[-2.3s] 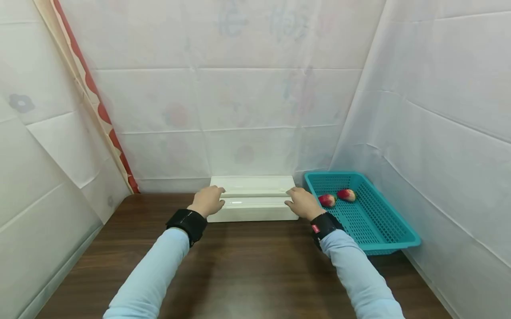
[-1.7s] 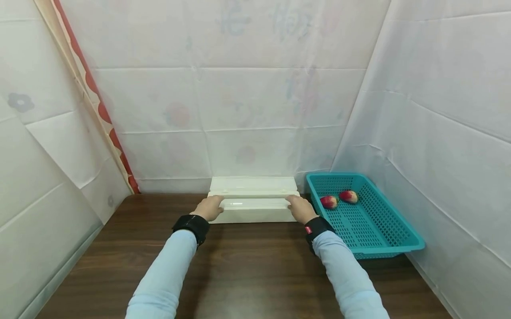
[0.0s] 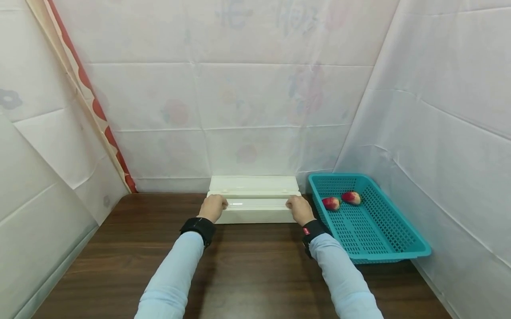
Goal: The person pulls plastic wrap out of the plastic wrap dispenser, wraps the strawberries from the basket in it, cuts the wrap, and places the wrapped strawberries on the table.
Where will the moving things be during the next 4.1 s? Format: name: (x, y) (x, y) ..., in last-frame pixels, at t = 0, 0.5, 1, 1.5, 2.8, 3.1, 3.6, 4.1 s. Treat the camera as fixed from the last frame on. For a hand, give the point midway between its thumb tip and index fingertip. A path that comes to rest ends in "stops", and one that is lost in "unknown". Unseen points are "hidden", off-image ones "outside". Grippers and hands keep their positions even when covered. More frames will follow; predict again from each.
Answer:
clear plastic wrap sheet: (256, 205) (257, 205) (257, 203) (257, 204) (256, 197) (257, 193) (257, 189) (258, 184)
left hand: (220, 206) (220, 206) (220, 202) (216, 204) (211, 190) (211, 185) (210, 173) (211, 165)
right hand: (282, 206) (281, 205) (281, 202) (285, 205) (291, 189) (290, 187) (294, 178) (296, 169)

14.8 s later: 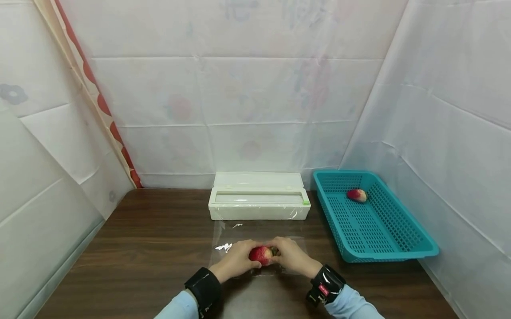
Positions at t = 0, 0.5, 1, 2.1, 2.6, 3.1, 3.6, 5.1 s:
right hand: (258, 255) (257, 257) (266, 273) (267, 266) (265, 267) (267, 267) (262, 259) (260, 251)

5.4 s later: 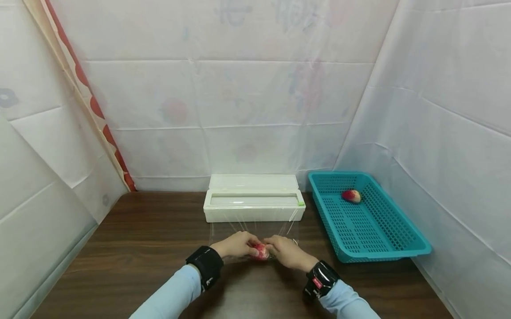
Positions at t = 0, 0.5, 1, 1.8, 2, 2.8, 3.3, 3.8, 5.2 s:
red and cream strawberry: (260, 252) (260, 251) (260, 251) (259, 250) (257, 250) (255, 248) (255, 247) (257, 243) (258, 239)
left hand: (254, 252) (254, 251) (253, 250) (253, 249) (253, 248) (228, 253) (209, 240) (243, 253) (250, 238)
right hand: (257, 247) (273, 250) (274, 253) (270, 237) (259, 250) (252, 244) (251, 241) (251, 239) (254, 244)

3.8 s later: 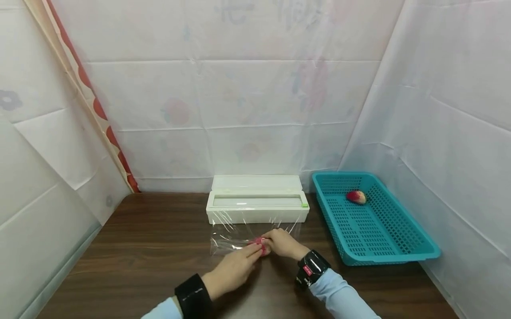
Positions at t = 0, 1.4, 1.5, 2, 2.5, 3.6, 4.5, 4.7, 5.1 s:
red and cream strawberry: (260, 245) (261, 241) (261, 240) (261, 237) (263, 235) (260, 233) (260, 228) stops
left hand: (245, 256) (253, 240) (253, 240) (253, 240) (254, 239) (255, 235) (251, 230) stops
right hand: (254, 241) (257, 245) (257, 244) (256, 237) (258, 234) (256, 235) (256, 232) stops

